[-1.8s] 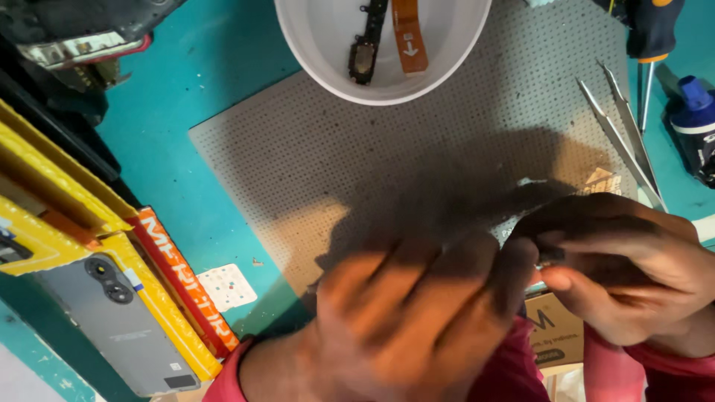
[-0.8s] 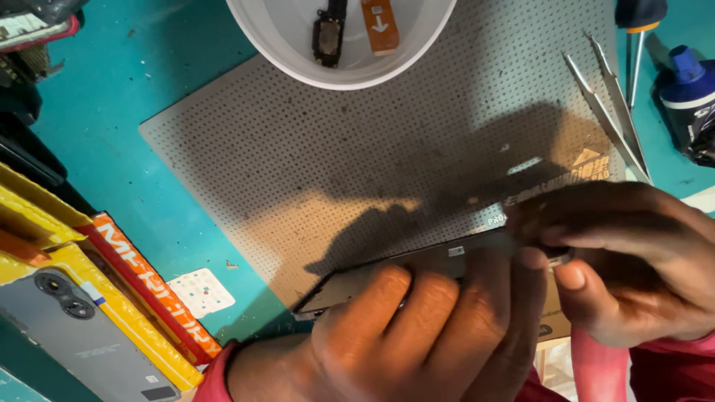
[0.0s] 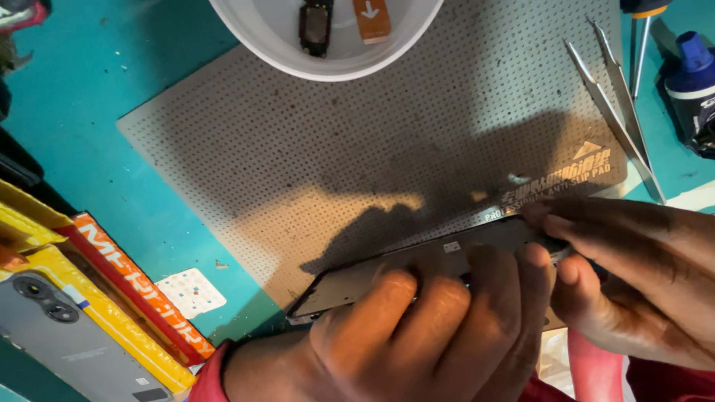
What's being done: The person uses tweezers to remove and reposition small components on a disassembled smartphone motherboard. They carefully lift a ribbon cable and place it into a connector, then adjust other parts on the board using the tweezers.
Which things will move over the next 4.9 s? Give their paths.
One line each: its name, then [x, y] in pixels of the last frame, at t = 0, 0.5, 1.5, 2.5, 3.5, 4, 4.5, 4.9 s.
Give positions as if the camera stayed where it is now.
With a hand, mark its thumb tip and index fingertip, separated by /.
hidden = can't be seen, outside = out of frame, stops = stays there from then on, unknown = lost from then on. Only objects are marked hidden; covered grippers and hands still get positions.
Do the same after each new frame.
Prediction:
left hand: [520, 287]/[520, 237] [518, 292]/[516, 238] [500, 294]/[507, 241] [498, 283]/[512, 245] [489, 278]/[504, 229] [501, 273]/[513, 231] [497, 280]/[511, 248] [496, 309]/[523, 254]
right hand: [551, 264]/[555, 211] [554, 269]/[562, 217] [552, 274]/[564, 230] [547, 267]/[569, 223] [549, 254]/[571, 216] [548, 255]/[568, 217] [549, 270]/[570, 239] [542, 275]/[562, 243]

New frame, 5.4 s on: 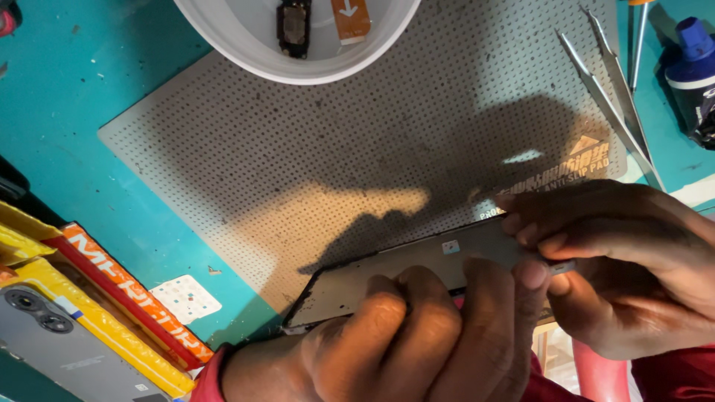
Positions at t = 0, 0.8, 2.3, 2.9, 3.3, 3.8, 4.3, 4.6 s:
left hand: [484, 306]/[510, 252] [481, 297]/[500, 248] [470, 283]/[500, 242] [476, 285]/[497, 242] [477, 286]/[495, 245] [473, 291]/[490, 243] [473, 298]/[478, 246] [470, 303]/[482, 246]
right hand: [530, 264]/[558, 233] [541, 258]/[553, 240] [550, 254]/[555, 239] [553, 262]/[552, 242] [553, 261]/[554, 240] [551, 279]/[557, 250] stops

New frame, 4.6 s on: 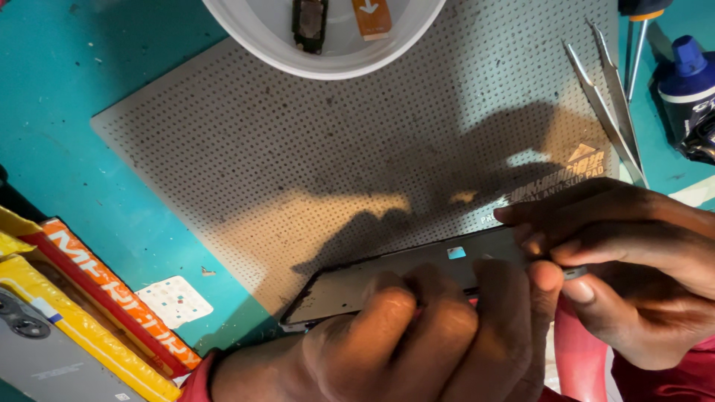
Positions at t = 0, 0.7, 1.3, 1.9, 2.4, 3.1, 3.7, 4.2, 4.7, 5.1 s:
left hand: [496, 299]/[507, 241] [510, 295]/[509, 247] [513, 298]/[498, 251] [497, 296]/[498, 246] [498, 306]/[505, 247] [509, 293]/[491, 254] [504, 301]/[492, 254] [508, 293]/[483, 262] [501, 301]/[509, 245] [497, 305]/[518, 254]
right hand: [565, 268]/[565, 247] [568, 267]/[574, 246] [567, 262]/[574, 247] [564, 261]/[567, 241] [560, 261]/[567, 246] [554, 262]/[568, 249] [561, 266]/[571, 247] [561, 265]/[571, 248] [552, 260]/[565, 245] [563, 265]/[575, 247]

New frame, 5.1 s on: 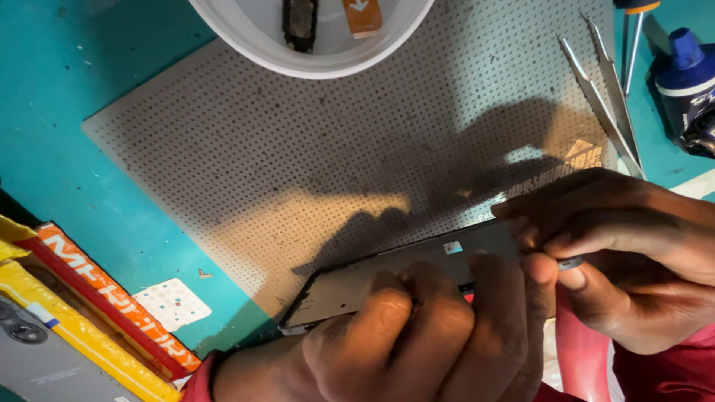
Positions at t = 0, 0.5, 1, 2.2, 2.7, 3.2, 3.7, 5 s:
disassembled smartphone body: [428, 275] [430, 279] [439, 282] [434, 281] [434, 282] [434, 284] [435, 285] [551, 364]
left hand: [485, 291]/[505, 240] [501, 291]/[515, 245] [515, 274]/[536, 237] [497, 294]/[508, 244] [501, 293]/[515, 250] [499, 293]/[512, 251] [500, 294]/[515, 254] [561, 373]/[540, 346]
right hand: [551, 253]/[562, 236] [556, 246]/[559, 229] [567, 251]/[567, 219] [548, 255]/[559, 234] [556, 256]/[566, 237] [557, 256]/[567, 236] [552, 256]/[564, 238] [588, 318]/[613, 301]

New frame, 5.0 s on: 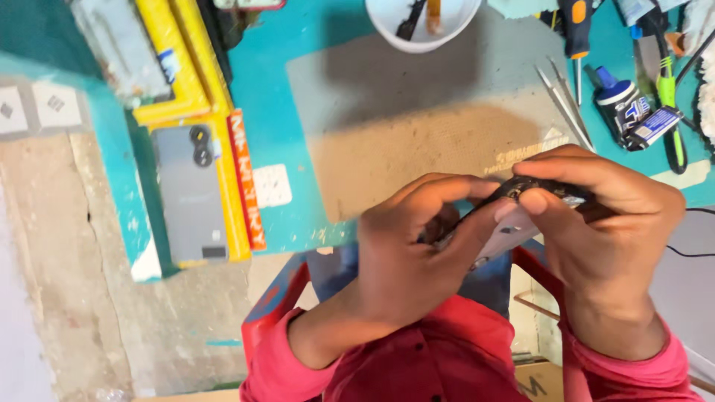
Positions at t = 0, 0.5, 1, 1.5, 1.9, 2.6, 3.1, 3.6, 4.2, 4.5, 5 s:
disassembled smartphone body: [497, 223] [513, 323] [506, 365] [489, 380] [487, 375] [492, 364] [486, 323] [481, 335] [488, 349] [482, 341] [483, 330]
left hand: [500, 213]/[484, 192] [548, 326]/[523, 320] outside outside outside [579, 389]/outside [560, 348]/[548, 349] [548, 371]/[560, 373] [543, 378]/[571, 383] [552, 371]/[565, 372] [562, 366]/[565, 359]
right hand: [522, 195]/[533, 172] [561, 278]/[572, 254] [578, 315]/[585, 300] [598, 356]/[604, 331] [614, 363]/[620, 337] [602, 352]/[613, 314] [571, 283]/[584, 267] [595, 313]/[600, 292] [611, 339]/[611, 301] [597, 329]/[597, 293] [592, 303]/[603, 284]

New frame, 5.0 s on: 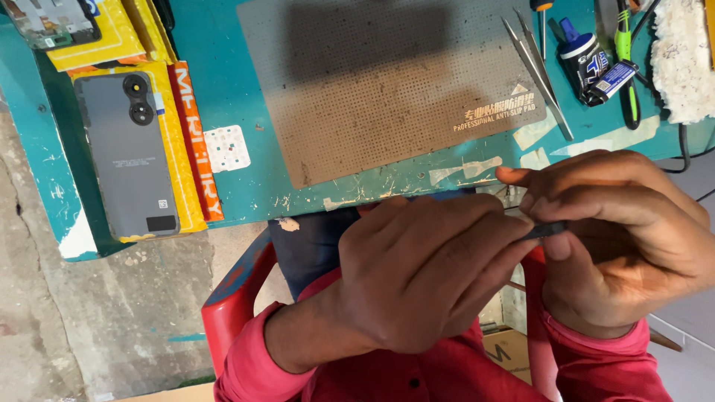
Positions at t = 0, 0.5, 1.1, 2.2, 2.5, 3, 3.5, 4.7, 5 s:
disassembled smartphone body: [460, 232] [461, 217] [409, 154] [372, 128] [375, 129] stops
left hand: [519, 242]/[516, 216] [515, 222]/[511, 186] [454, 107]/[455, 93] [402, 92]/[397, 75] [397, 93]/[393, 82] [391, 86]/[390, 76] [393, 86]/[390, 77] [389, 90]/[385, 90] [387, 92]/[385, 90]
right hand: [548, 212]/[556, 196] [544, 188]/[553, 182] [485, 111]/[484, 98] [439, 137]/[454, 100] [438, 145]/[457, 105] [440, 136]/[446, 103] [440, 146]/[454, 106] [441, 134]/[452, 104] [441, 125]/[448, 100]

